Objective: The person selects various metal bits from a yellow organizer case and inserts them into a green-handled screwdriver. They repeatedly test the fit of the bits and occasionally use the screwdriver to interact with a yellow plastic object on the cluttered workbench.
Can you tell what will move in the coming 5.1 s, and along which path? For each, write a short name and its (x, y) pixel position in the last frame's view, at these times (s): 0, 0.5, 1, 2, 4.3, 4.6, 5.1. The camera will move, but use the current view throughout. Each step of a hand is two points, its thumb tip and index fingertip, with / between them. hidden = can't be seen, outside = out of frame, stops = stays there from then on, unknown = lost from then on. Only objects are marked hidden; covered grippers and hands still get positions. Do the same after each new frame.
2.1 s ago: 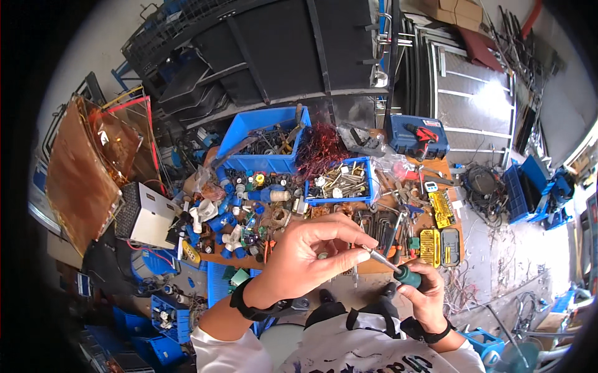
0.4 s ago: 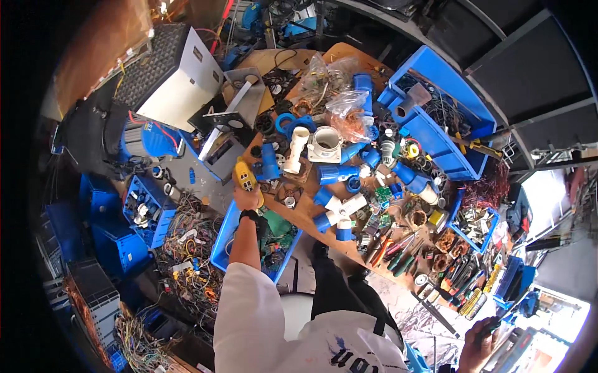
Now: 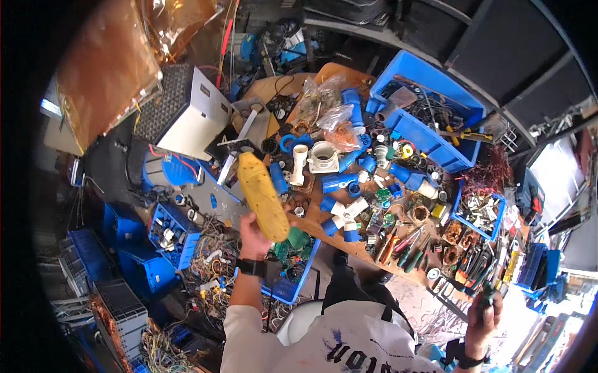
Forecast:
green-handled screwdriver: (487, 297) (485, 326) (498, 342) outside (504, 361) (507, 366) (511, 367)
yellow plastic power strip: (263, 197) (498, 291) (538, 306) (532, 317) (514, 320) (512, 322) (504, 319)
short metal screwdriver bit: hidden (456, 289) (484, 306) (520, 354) (509, 334) (514, 340) (520, 346)
left hand: (252, 212)/(273, 196) (435, 291)/(464, 247) (493, 308)/(503, 264) (484, 327)/(499, 277) (460, 342)/(484, 280) (459, 343)/(483, 281) (457, 338)/(474, 280)
right hand: (491, 311)/(489, 294) (486, 349)/(497, 329) (496, 364)/(509, 347) outside outside/(518, 367) outside/(519, 372) outside

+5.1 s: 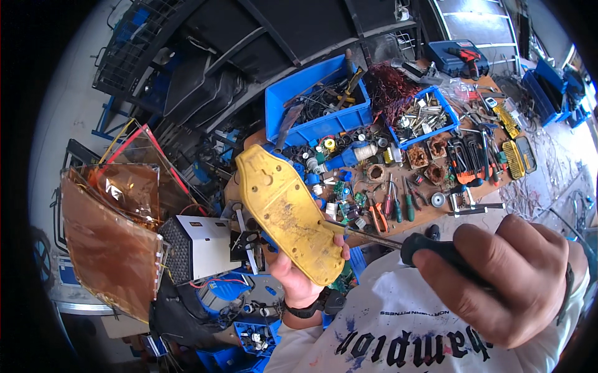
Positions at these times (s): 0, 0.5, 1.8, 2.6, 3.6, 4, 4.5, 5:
green-handled screwdriver: (406, 247) (403, 247) (460, 206) (459, 218) (544, 201) (528, 210) (536, 180) (540, 149)
yellow plastic power strip: (289, 214) (289, 212) (281, 264) (276, 258) (288, 255) (288, 255) (288, 255) hidden
short metal screwdriver bit: (322, 223) (314, 221) hidden hidden hidden (511, 174) (518, 143) (527, 121)
left hand: (273, 251)/(312, 201) (273, 249)/(307, 202) (285, 258)/(285, 269) (267, 256)/(263, 263) (517, 175)/(512, 166) (521, 163)/(524, 164) (520, 133)/(522, 139) (527, 116)/(525, 120)
right hand: (455, 275)/(436, 258) (440, 274)/(433, 240) (465, 224)/(470, 204) (465, 234)/(471, 217) (552, 214)/(548, 204) (536, 223)/(533, 211) (546, 194)/(541, 182) (549, 157)/(543, 153)

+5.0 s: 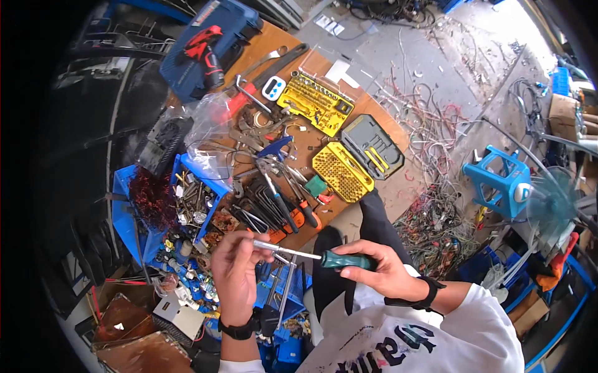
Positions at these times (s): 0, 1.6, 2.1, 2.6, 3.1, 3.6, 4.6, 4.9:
green-handled screwdriver: (320, 258) (394, 188) (398, 185) (402, 181) (401, 177) (403, 176) (387, 175) (385, 176)
short metal screwdriver bit: (251, 242) (312, 120) (317, 102) (320, 94) (319, 95) hidden hidden hidden
left hand: (242, 242)/(251, 236) (308, 121)/(305, 118) (314, 105)/(311, 103) (317, 99)/(316, 95) (317, 100)/(315, 96) (313, 106)/(309, 93) (323, 158)/(299, 129) (324, 158)/(300, 127)
right hand: (344, 274)/(335, 255) (405, 193)/(402, 191) (409, 191)/(407, 189) (413, 186)/(410, 186) (413, 182)/(411, 183) (415, 180)/(413, 181) (396, 180)/(396, 178) (394, 182)/(395, 180)

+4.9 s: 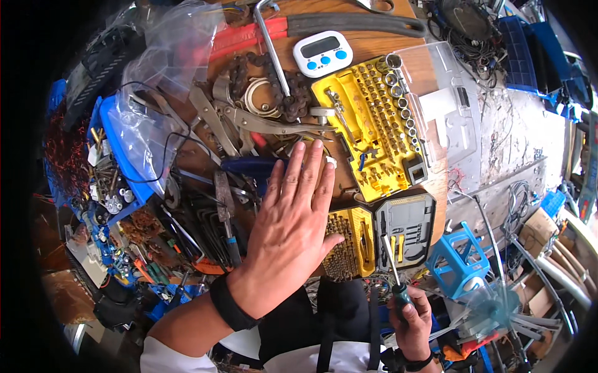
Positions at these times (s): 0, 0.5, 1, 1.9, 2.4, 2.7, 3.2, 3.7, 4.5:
green-handled screwdriver: (398, 283) (398, 286) (414, 283) (421, 280) (419, 281) (418, 282) (420, 282) (417, 283) (425, 315)
long metal screwdriver bit: hidden hidden hidden hidden hidden (352, 71) (352, 68) (350, 65) (473, 271)
left hand: (339, 237)/(331, 163) (326, 183)/(330, 147) (342, 94)/(339, 73) (336, 78)/(336, 66) (345, 73)/(344, 67) (340, 73)/(346, 65) (334, 71)/(346, 66) (328, 65)/(347, 62) (471, 269)/(464, 258)
right hand: (408, 305)/(405, 291) (409, 306)/(405, 293) (427, 301)/(418, 291) (431, 298)/(425, 285) (429, 300)/(426, 285) (428, 301)/(424, 287) (435, 299)/(423, 290) (428, 302)/(423, 288) (435, 339)/(431, 317)

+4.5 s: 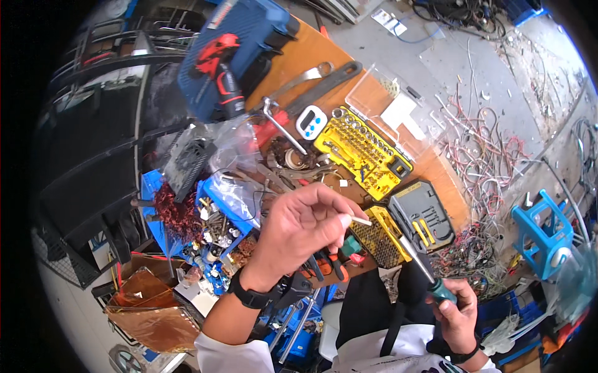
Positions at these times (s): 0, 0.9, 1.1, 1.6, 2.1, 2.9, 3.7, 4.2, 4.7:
green-handled screwdriver: (433, 282) outside outside outside outside outside outside outside outside
long metal screwdriver bit: (362, 221) hidden hidden hidden outside hidden hidden hidden hidden
left hand: (346, 218)/(348, 214) outside unknown
right hand: (443, 304)/(444, 285) outside outside outside outside outside outside outside outside

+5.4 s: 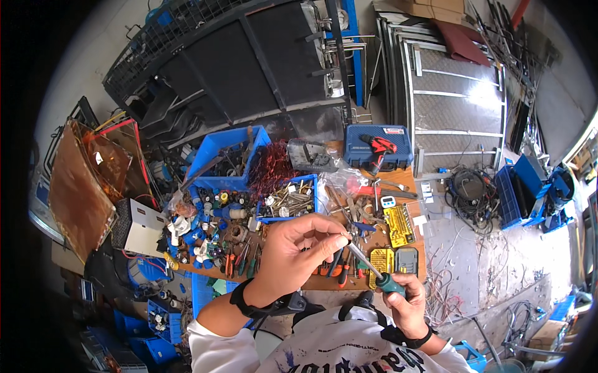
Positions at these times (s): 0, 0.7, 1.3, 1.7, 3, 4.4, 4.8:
green-handled screwdriver: (381, 278) (382, 282) (381, 285) (383, 284) (382, 280) (384, 277) (413, 280)
long metal screwdriver bit: (349, 240) (347, 242) (350, 254) (351, 251) (355, 248) (357, 230) (371, 204)
left hand: (341, 239)/(344, 236) (334, 239)/(340, 237) (340, 252)/(346, 249) (342, 251)/(348, 245) (343, 246)/(349, 244) (349, 224)/(354, 225) (369, 199)/(367, 201)
right hand: (388, 298)/(392, 279) (389, 302)/(393, 283) (388, 303)/(393, 284) (390, 303)/(394, 285) (388, 300)/(392, 282) (393, 296)/(398, 279) (415, 290)/(417, 284)

